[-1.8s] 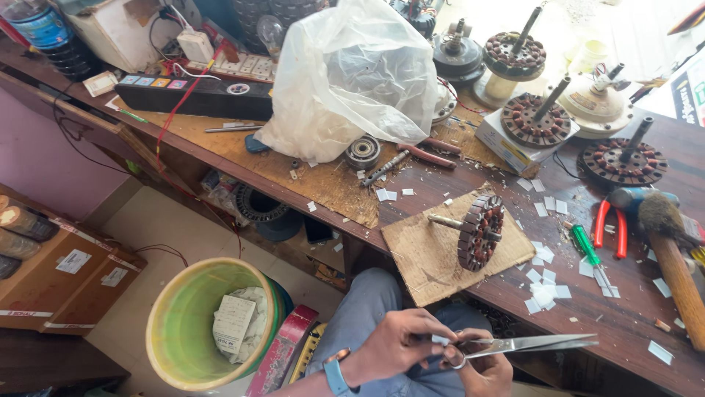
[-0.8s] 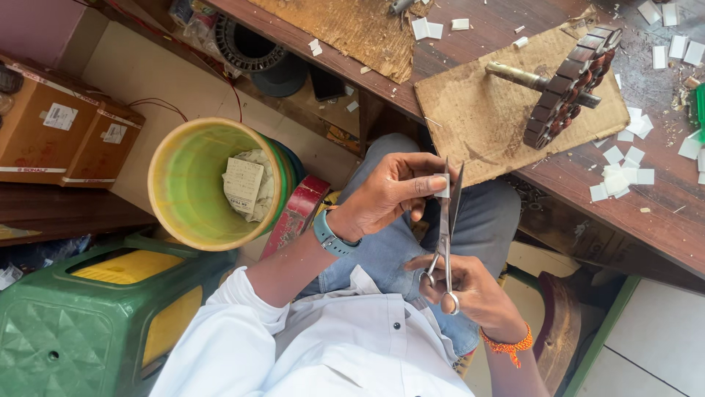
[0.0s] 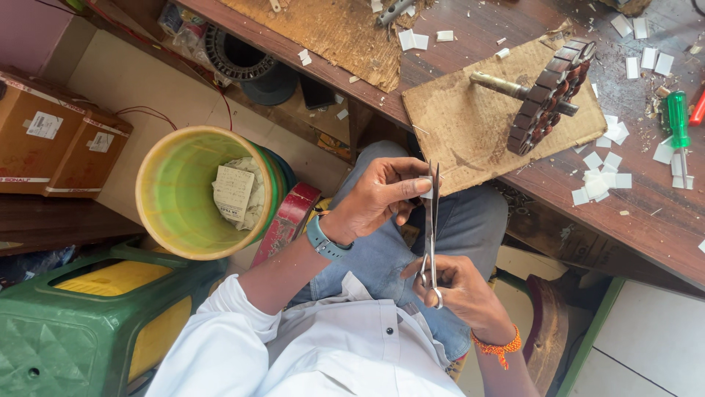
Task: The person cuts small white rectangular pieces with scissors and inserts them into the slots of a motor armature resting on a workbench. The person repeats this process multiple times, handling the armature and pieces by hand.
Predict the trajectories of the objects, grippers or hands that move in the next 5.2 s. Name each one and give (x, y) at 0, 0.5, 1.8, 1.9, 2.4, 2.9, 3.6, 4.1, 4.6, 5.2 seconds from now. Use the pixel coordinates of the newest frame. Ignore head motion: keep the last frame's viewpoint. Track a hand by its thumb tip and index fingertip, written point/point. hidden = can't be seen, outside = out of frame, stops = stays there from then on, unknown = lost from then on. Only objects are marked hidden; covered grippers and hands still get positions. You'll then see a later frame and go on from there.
steel scissors: (431, 236) (428, 233) outside outside outside stops
small white rectangular piece: (425, 187) (424, 185) (431, 215) (433, 220) (433, 221) (452, 254) (448, 237) (442, 248) (437, 251) (432, 227)
left hand: (423, 183)/(436, 179) (421, 181)/(433, 178) (426, 213)/(434, 213) (429, 216)/(437, 216) (429, 220)/(438, 218) (452, 258)/(463, 251) (440, 235)/(442, 227) (437, 249)/(434, 239) (436, 247)/(431, 242) (427, 227)/(419, 225)
right hand: (417, 305)/(406, 280) (413, 297)/(401, 273) (672, 302)/(672, 281) (683, 293)/outside outside (632, 308)/(653, 306) (438, 227)/(449, 212) (437, 242)/(444, 237) (438, 250)/(444, 243) (437, 229)/(447, 219)

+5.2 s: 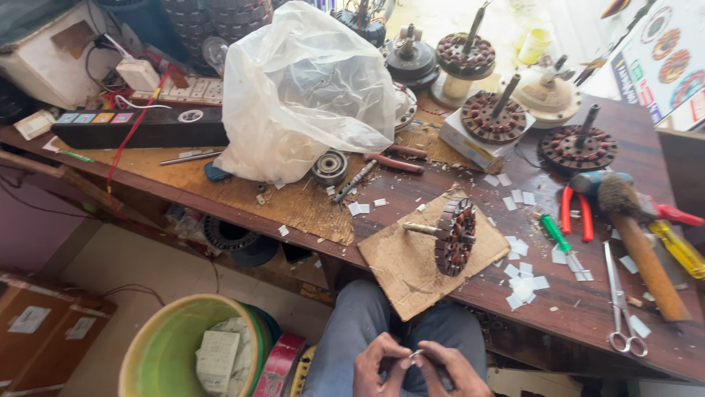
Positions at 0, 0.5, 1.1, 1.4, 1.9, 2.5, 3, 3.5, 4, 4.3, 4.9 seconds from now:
small white rectangular piece: (415, 356) (442, 359) (422, 378) (431, 386) (518, 394) hidden hidden hidden hidden hidden hidden
small white rectangular piece: (355, 208) (355, 208) (355, 208) (355, 208) (355, 208) (355, 208) (355, 208) (355, 208) (365, 240) (370, 257) (386, 324)
left hand: (409, 356)/(402, 356) (435, 375)/(436, 352) (428, 390)/(407, 380) (425, 391)/(411, 393) (462, 383)/(457, 370) (433, 318)/(435, 314) (456, 386)/(457, 383) (346, 226)/(342, 221) (353, 203)/(347, 194) (364, 243)/(362, 225) (403, 363)/(404, 350)
right hand: (421, 357)/(426, 345) (442, 349)/(447, 347) (422, 368)/(430, 363) outside/(436, 388) (525, 396)/outside (462, 352)/(458, 353) (491, 376)/(487, 380) outside outside (563, 377)/outside (394, 373)/(384, 364)

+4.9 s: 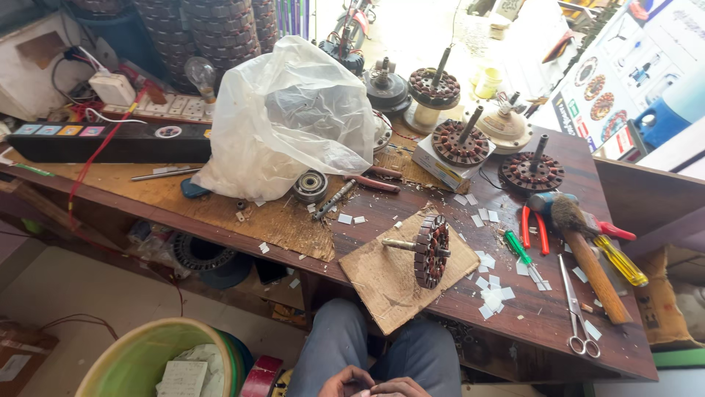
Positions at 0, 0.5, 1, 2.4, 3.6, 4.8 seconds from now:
steel scissors: (574, 308) (574, 308) (574, 308) (410, 376) (400, 373) (466, 352)
small white rectangular piece: (365, 341) (378, 396) hidden (395, 328) (384, 329) hidden
left hand: (381, 381)/(382, 369) outside/(379, 390) outside (389, 327)/(399, 321) (378, 327)/(387, 327) outside/(455, 356)
right hand: (373, 392)/(363, 384) outside/(386, 396) (555, 364)/(555, 369) outside outside outside/(422, 380)

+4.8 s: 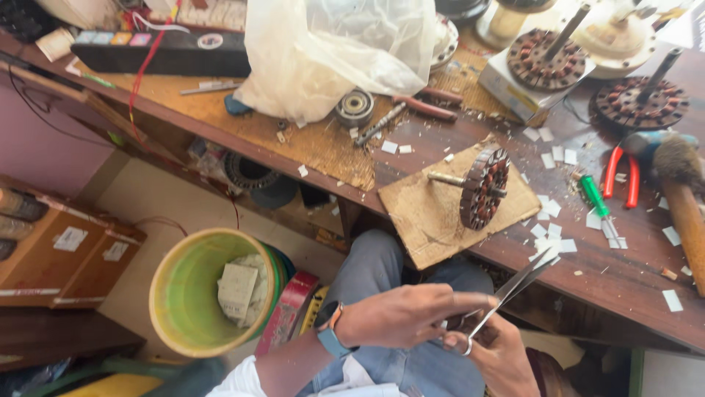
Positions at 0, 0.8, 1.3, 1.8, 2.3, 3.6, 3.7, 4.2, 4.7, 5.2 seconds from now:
steel scissors: (504, 298) (543, 312) (525, 301) (485, 298) (438, 311) (438, 312) (437, 312) (435, 312) (671, 302) (642, 271)
small white rectangular piece: hidden (460, 304) (451, 295) (440, 284) (430, 270) (423, 268) (423, 270) (419, 272) (391, 248) (425, 281)
left hand: (449, 344)/(491, 301) (459, 311)/(457, 298) (456, 316)/(458, 313) (446, 284)/(455, 275) (430, 268)/(443, 256) (421, 266)/(430, 266) (418, 263)/(428, 262) (414, 262)/(422, 260) (387, 248)/(391, 237) (413, 278)/(417, 257)
right hand: (446, 338)/(453, 316) (470, 314)/(479, 303) (461, 318)/(466, 301) (438, 316)/(442, 298) (450, 388)/(407, 351) (447, 389)/(435, 376) (447, 387)/(437, 377) (450, 387)/(443, 377) (621, 343)/(649, 331) (660, 306)/(674, 292)

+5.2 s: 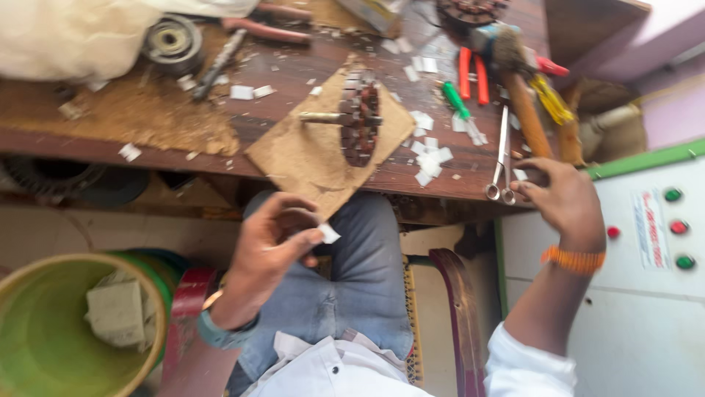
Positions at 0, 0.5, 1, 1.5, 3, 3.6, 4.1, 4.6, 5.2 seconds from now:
motor armature with shaft: (359, 119) (359, 119) (359, 119) (359, 119) (358, 115) (357, 106) stops
small white rectangular piece: (328, 233) (364, 243) (363, 241) (346, 227) (374, 141) hidden hidden (373, 95) hidden
left hand: (316, 235)/(314, 211) (358, 248)/(358, 239) (358, 243)/(358, 242) (344, 231)/(338, 232) (366, 151)/(331, 109) (369, 129)/(348, 82) (372, 128)/(350, 85) (373, 134)/(347, 86) (369, 136)/(345, 82)
right hand: (513, 182)/(520, 167) (361, 250)/(368, 239) (366, 242)/(372, 234) (353, 225)/(357, 219) (380, 146)/(381, 141) (367, 91)/(373, 89) (371, 96)/(373, 83) (378, 99)/(383, 91) (375, 99)/(371, 87)

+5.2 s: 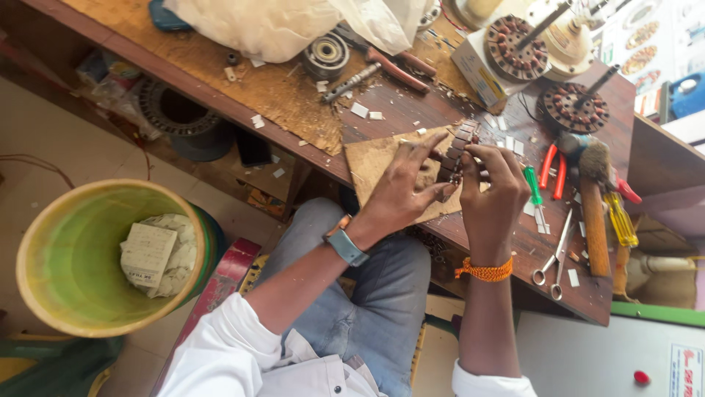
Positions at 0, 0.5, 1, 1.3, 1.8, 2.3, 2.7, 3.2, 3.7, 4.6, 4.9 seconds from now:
steel scissors: (560, 254) (560, 254) (560, 254) (560, 254) (560, 254) (560, 254) (552, 259) (529, 285) (412, 274) (408, 263) (412, 266)
small white rectangular piece: (359, 110) (368, 170) (377, 229) (360, 270) (351, 282) (349, 304) (368, 285) (400, 254) (420, 227) (412, 218) (415, 221)
left hand: (447, 186)/(447, 134) (369, 111)/(362, 91) (367, 233)/(392, 181) (359, 271)/(397, 241) (357, 285)/(354, 278) (347, 312)/(347, 312) (364, 300)/(372, 303) (398, 251)/(398, 241) (413, 226)/(417, 199) (408, 214)/(415, 209) (413, 216)/(418, 212)
right hand: (467, 157)/(469, 146) (461, 163)/(464, 146) (393, 244)/(389, 230) (358, 278)/(357, 267) (352, 287)/(360, 283) (519, 279)/(514, 281) (521, 279)/(550, 278) (501, 305)/(510, 282) (393, 346)/(359, 299) (393, 326)/(369, 303) (402, 331)/(373, 306)

